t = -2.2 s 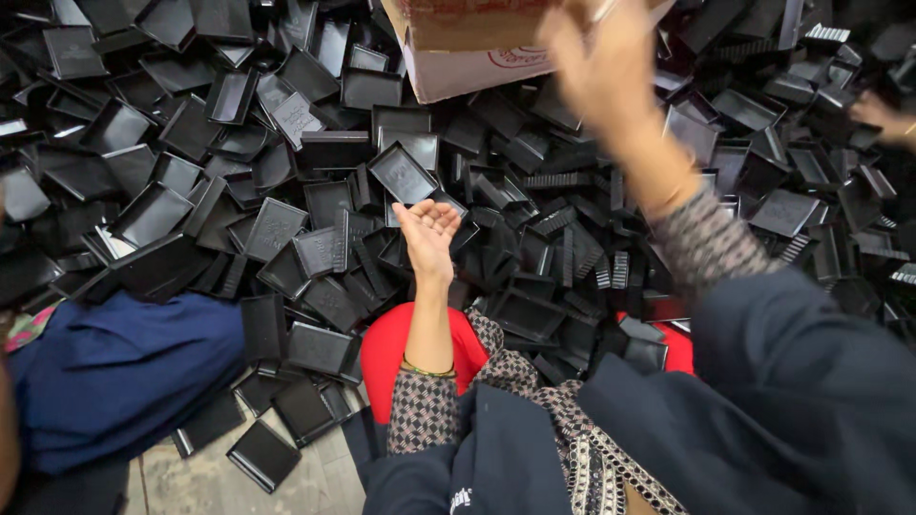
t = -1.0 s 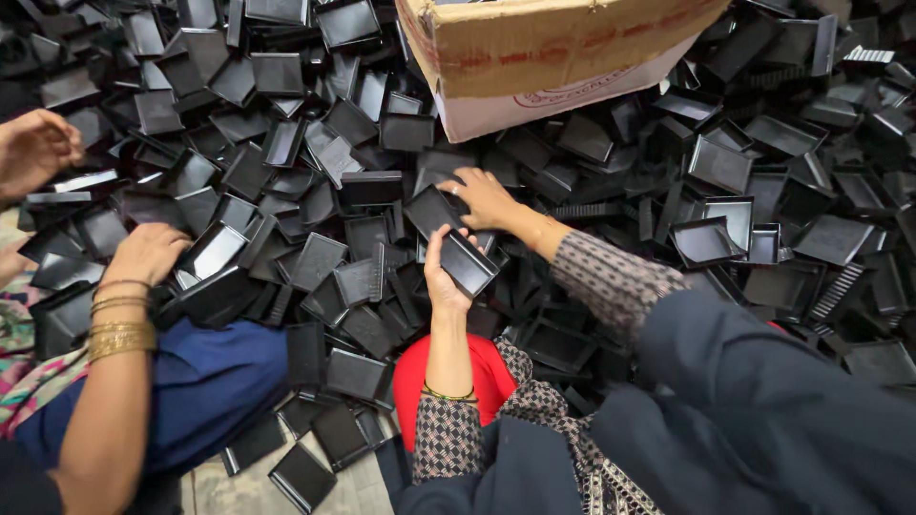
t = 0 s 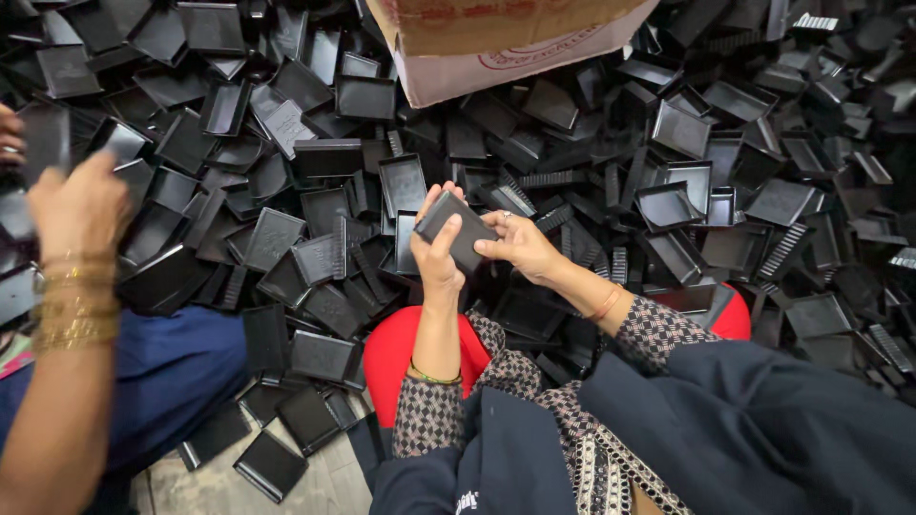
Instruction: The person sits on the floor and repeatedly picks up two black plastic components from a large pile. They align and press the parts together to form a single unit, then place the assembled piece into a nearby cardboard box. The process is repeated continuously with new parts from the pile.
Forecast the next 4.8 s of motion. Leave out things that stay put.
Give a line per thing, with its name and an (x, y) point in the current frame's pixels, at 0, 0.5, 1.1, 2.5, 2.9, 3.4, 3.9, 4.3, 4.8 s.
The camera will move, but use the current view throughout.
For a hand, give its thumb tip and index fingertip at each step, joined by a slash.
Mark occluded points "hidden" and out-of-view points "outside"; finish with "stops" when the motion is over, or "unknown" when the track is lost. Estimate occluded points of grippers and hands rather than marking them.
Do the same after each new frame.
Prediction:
black plastic case half: hidden hidden hidden hidden hidden hidden hidden (520, 182) (414, 281)
left hand: (454, 218)/(437, 186) (427, 210)/(443, 192) (450, 213)/(460, 196) (414, 215)/(449, 190) (420, 212)/(457, 189) (410, 222)/(447, 216) (413, 211)/(460, 211) (454, 211)/(484, 226) (385, 256)/(375, 246)
right hand: (476, 245)/(467, 222) (578, 57)/(587, 53) (506, 252)/(500, 230) (483, 249)/(484, 207) (487, 251)/(487, 212) (492, 274)/(492, 239) (584, 40)/(585, 42) (519, 216)/(530, 206) (474, 248)/(488, 212)

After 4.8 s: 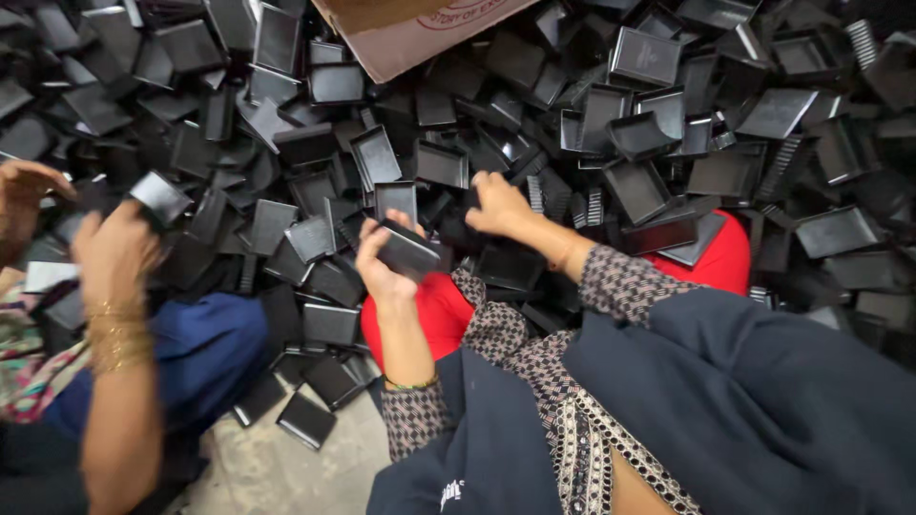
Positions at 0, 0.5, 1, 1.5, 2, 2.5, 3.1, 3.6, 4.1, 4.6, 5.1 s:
black plastic case half: (409, 250) (487, 249) (466, 231) (471, 235) (480, 234) hidden hidden hidden hidden hidden hidden
black plastic case half: hidden (509, 181) (482, 212) (476, 228) (480, 225) hidden hidden hidden hidden hidden hidden
black plastic case half: hidden hidden hidden hidden hidden hidden (438, 246) (495, 201) (474, 232) (471, 231) hidden
black plastic case half: hidden hidden hidden hidden hidden hidden hidden (511, 175) (485, 225) (475, 226) hidden
left hand: (379, 230)/(370, 222) (480, 194)/(483, 185) (402, 202)/(440, 182) (465, 212)/(445, 174) (461, 219)/(449, 208) (376, 248)/(377, 240) (426, 234)/(413, 209) (483, 206)/(487, 198) (407, 202)/(450, 182) (474, 212)/(455, 181) (373, 213)/(381, 207)
right hand: (467, 212)/(477, 174) (529, 181)/(524, 158) (490, 244)/(489, 196) (487, 261)/(482, 211) (504, 243)/(491, 211) (455, 179)/(472, 171) (576, 174)/(591, 139) (506, 207)/(502, 159) (489, 256)/(488, 205) (496, 236)/(482, 215) outside

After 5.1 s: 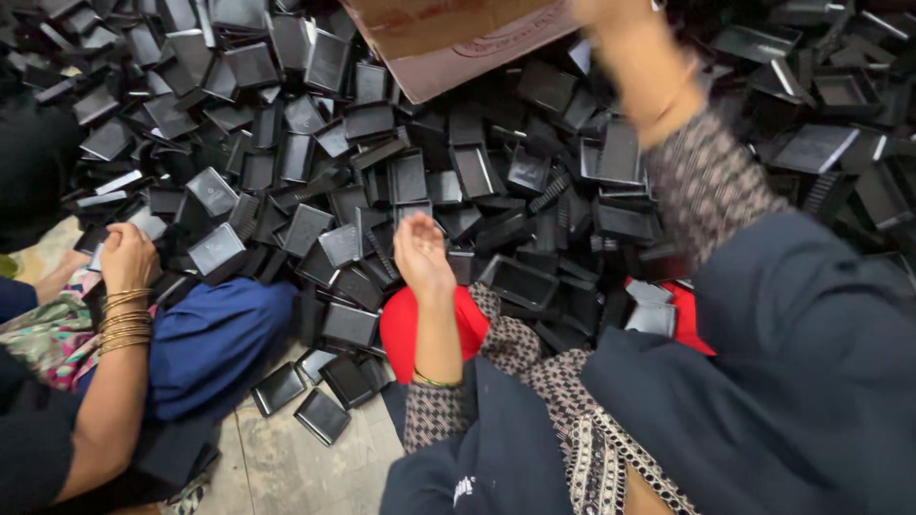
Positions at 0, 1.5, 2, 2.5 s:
left hand: (403, 223)/(410, 218) (412, 214)/(455, 192) (472, 216)/(453, 183) (406, 235)/(410, 224)
right hand: (522, 25)/(530, 30) (491, 252)/(489, 210) (496, 243)/(484, 216) (506, 58)/(522, 51)

